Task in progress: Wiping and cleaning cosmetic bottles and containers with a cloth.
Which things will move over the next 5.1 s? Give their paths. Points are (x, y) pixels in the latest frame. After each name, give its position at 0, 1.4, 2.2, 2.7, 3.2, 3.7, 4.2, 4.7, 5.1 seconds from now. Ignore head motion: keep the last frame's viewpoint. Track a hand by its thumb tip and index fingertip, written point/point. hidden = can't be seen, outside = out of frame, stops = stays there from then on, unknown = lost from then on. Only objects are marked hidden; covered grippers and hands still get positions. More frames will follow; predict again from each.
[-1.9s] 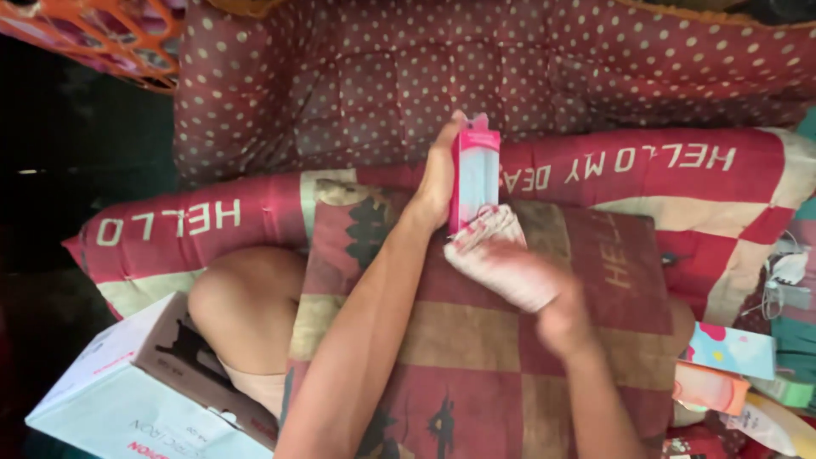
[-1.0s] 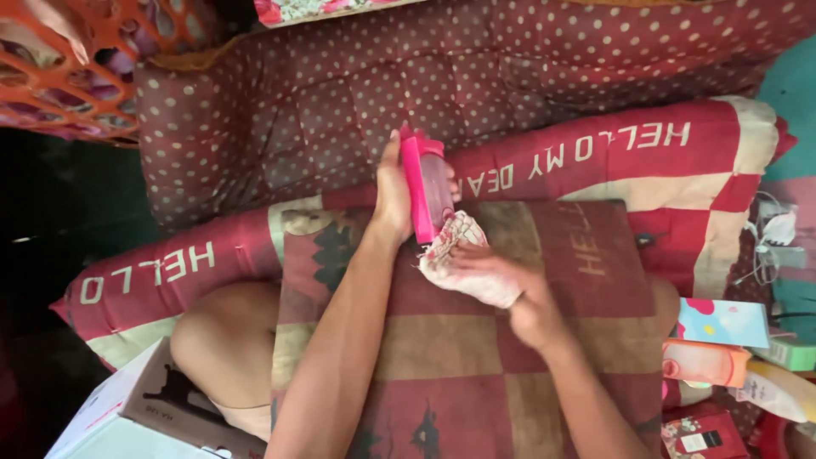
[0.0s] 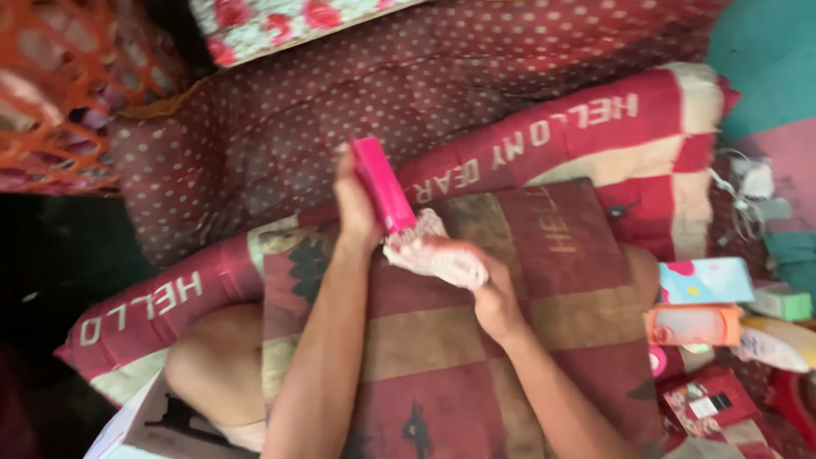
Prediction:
pink cosmetic box: (383, 185) (730, 227) stops
white cloth with red checks: (431, 252) (667, 209) (465, 167) (434, 137) (431, 139) (449, 150) (458, 157) (452, 151) (454, 152)
mint organizer caddy with cosmetics: hidden hidden outside outside outside (323, 1) (326, 100) (327, 88) (337, 88)
round pink perfume cap: hidden hidden hidden hidden hidden outside (365, 94) (366, 94) (370, 89)
left hand: (345, 150)/(375, 151) (610, 184)/(593, 171) (436, 161)/(426, 153) outside unknown
right hand: (463, 276)/(438, 250) (690, 223)/(696, 202) (459, 170)/(458, 152) (436, 132)/(434, 123) (438, 130)/(435, 122) (453, 142)/(454, 125) (467, 152)/(464, 137) (458, 144)/(454, 132) (461, 142)/(457, 128)

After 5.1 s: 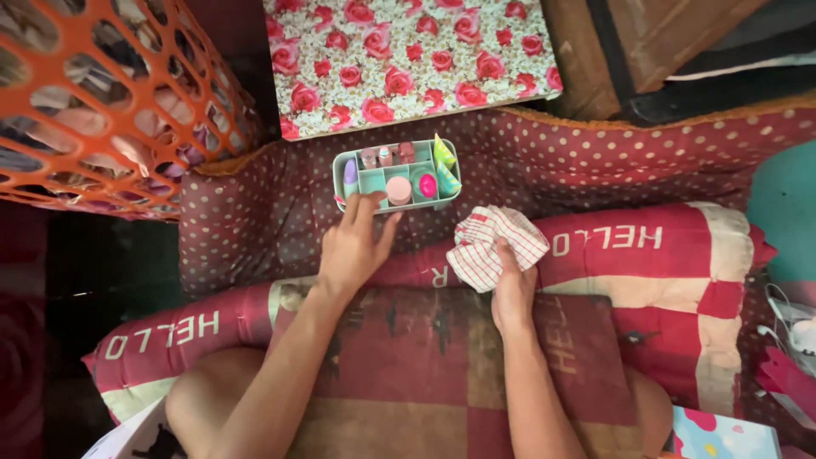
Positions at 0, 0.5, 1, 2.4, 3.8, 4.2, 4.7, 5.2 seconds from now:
white cloth with red checks: (495, 246) (500, 248) (523, 265) (486, 259) (497, 286) (500, 282) (492, 296) (500, 298)
clear glass perfume bottle: hidden hidden (445, 265) (461, 269) (444, 275) (450, 277) (454, 284) (453, 276)
round pink perfume cap: (427, 185) (425, 184) (409, 254) (429, 266) (457, 256) (466, 259) (473, 274) (504, 264)
left hand: (398, 216)/(383, 197) (433, 198)/(417, 164) (412, 251)/(424, 235) (439, 268)/(446, 252) (466, 288)/(448, 250) (472, 293)/(448, 252) (462, 298)/(460, 257) (467, 291)/(462, 257)
right hand: (503, 240)/(502, 223) (509, 245)/(510, 226) (532, 269)/(529, 241) (520, 289)/(503, 250) (514, 284)/(500, 261) (508, 277)/(515, 253) (475, 281)/(484, 262) (507, 273)/(514, 250)

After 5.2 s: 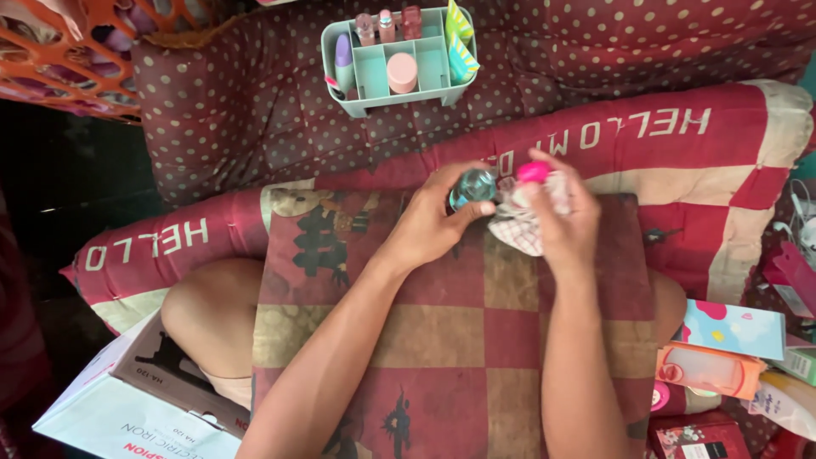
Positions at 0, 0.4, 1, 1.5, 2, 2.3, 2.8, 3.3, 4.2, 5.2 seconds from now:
white cloth with red checks: (527, 213) (497, 229) (508, 204) (516, 210) (508, 216) (508, 215) (500, 203) (511, 212) (513, 228) (494, 206)
clear glass perfume bottle: (472, 190) (456, 173) (471, 188) (477, 197) (475, 196) (476, 198) (476, 191) (473, 187) (481, 210) (471, 186)
round pink perfume cap: (533, 172) (458, 205) (465, 220) (462, 224) (464, 224) (461, 226) (474, 224) (466, 218) (465, 235) (471, 222)
left hand: (489, 206)/(482, 166) (490, 204)/(461, 144) (474, 218)/(475, 172) (476, 224)/(481, 179) (472, 223)/(475, 180) (472, 222)/(477, 184) (471, 221)/(471, 171) (471, 215)/(465, 167) (478, 233)/(483, 163) (465, 220)/(465, 150)
right hand: (536, 182)/(544, 155) (473, 222)/(482, 186) (481, 196)/(497, 182) (505, 184)/(509, 176) (493, 198)/(499, 191) (492, 199)/(493, 189) (481, 196)/(490, 183) (501, 202)/(507, 190) (505, 216)/(498, 200) (479, 200)/(483, 183)

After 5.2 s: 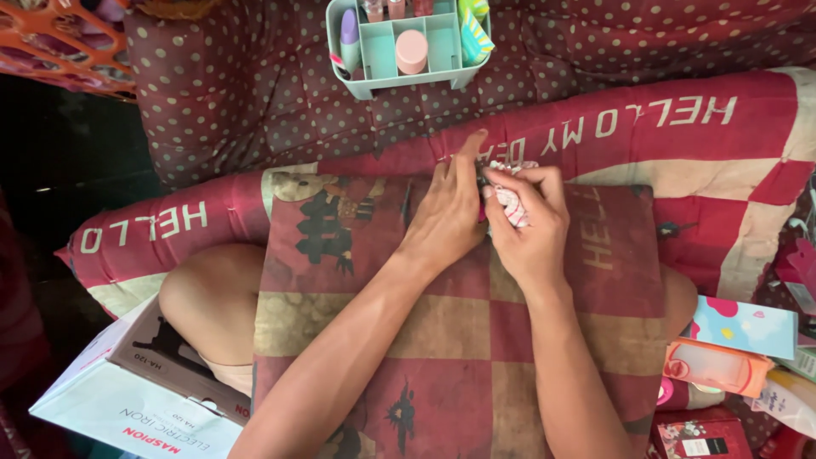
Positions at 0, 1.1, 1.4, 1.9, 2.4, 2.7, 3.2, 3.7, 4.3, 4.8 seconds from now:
white cloth with red checks: (509, 196) (526, 215) (527, 218) (526, 211) (512, 217) (510, 211) (503, 230) (510, 228) stops
clear glass perfume bottle: (483, 175) (488, 191) (496, 199) (492, 196) (479, 177) (479, 180) (467, 166) (452, 166) (453, 174) (462, 180)
round pink perfume cap: (482, 213) (473, 214) (478, 224) (472, 220) (471, 207) (474, 211) (456, 190) (502, 184) (494, 177) (499, 188)
left hand: (475, 210)/(479, 136) (487, 217)/(476, 125) (489, 227)/(493, 136) (489, 223)/(481, 133) (485, 208)/(459, 121) (487, 210)/(467, 120) (501, 186)/(465, 125) (487, 177)/(471, 155) (497, 197)/(492, 171) (499, 208)/(496, 183)
right hand: (493, 190)/(497, 172) (520, 191)/(518, 181) (534, 184)/(522, 179) (539, 179)/(524, 180) (503, 200)/(501, 182) (491, 199)/(493, 175) (489, 214)/(503, 167) (497, 205)/(508, 173) (510, 215)/(510, 200) (513, 196)/(503, 182)

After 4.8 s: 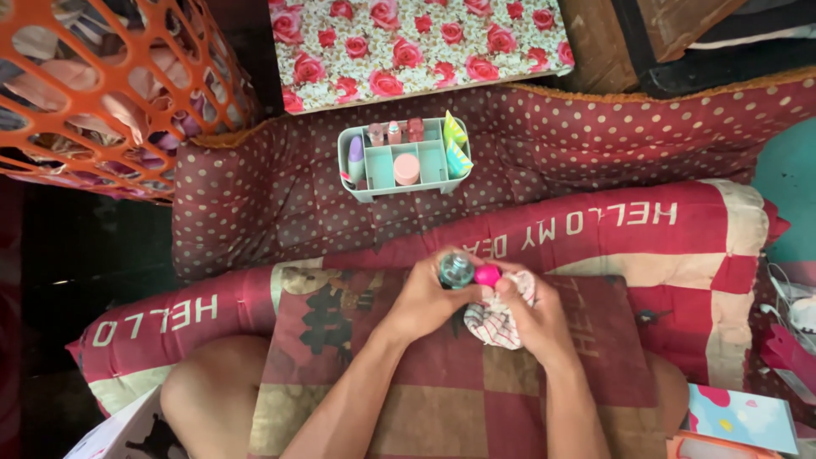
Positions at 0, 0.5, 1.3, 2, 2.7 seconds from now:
white cloth with red checks: (498, 311) (496, 311) (506, 295) (498, 305) (501, 305)
left hand: (487, 292)/(483, 270) (484, 288)/(478, 267) (479, 273)/(477, 259) (483, 277)/(478, 263) (481, 288)/(480, 263)
right hand: (499, 281)/(490, 268) (500, 280)/(499, 272) (528, 260)/(525, 253) (496, 276)/(499, 268) (499, 269)/(501, 275)

